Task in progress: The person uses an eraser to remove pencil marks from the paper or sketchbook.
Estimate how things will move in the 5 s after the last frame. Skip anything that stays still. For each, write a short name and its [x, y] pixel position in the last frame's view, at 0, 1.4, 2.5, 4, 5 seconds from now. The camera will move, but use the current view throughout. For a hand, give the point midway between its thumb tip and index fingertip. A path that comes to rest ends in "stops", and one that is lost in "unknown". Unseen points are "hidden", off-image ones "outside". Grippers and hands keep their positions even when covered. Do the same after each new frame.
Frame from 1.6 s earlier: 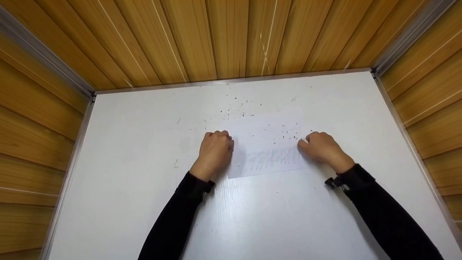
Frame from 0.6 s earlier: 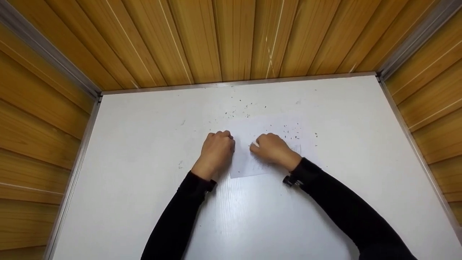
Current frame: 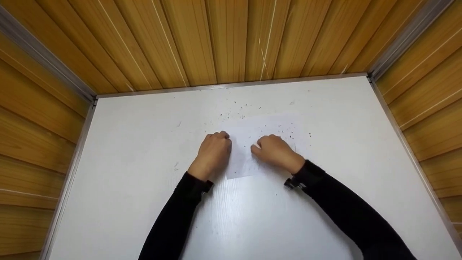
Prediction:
small white eraser: [258, 146] [239, 151] [246, 150] [248, 150] [243, 151]
right hand: [262, 152] [246, 158] [253, 158] [255, 158] [249, 159]

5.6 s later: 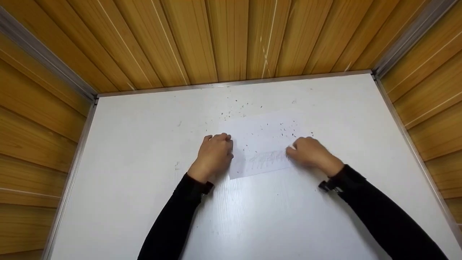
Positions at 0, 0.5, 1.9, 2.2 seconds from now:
small white eraser: [293, 147] [275, 148] [243, 153] [255, 152]
right hand: [295, 154] [279, 156] [249, 162] [257, 161]

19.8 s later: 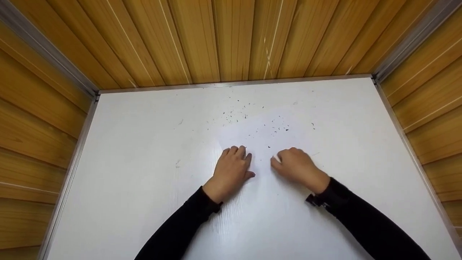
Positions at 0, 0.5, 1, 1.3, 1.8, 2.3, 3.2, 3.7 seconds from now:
small white eraser: [277, 158] [301, 150] [288, 157] [276, 161] [309, 148] [265, 161] [283, 157] [293, 141]
right hand: [283, 165] [302, 158] [292, 165] [283, 168] [312, 157] [272, 167] [290, 164] [296, 150]

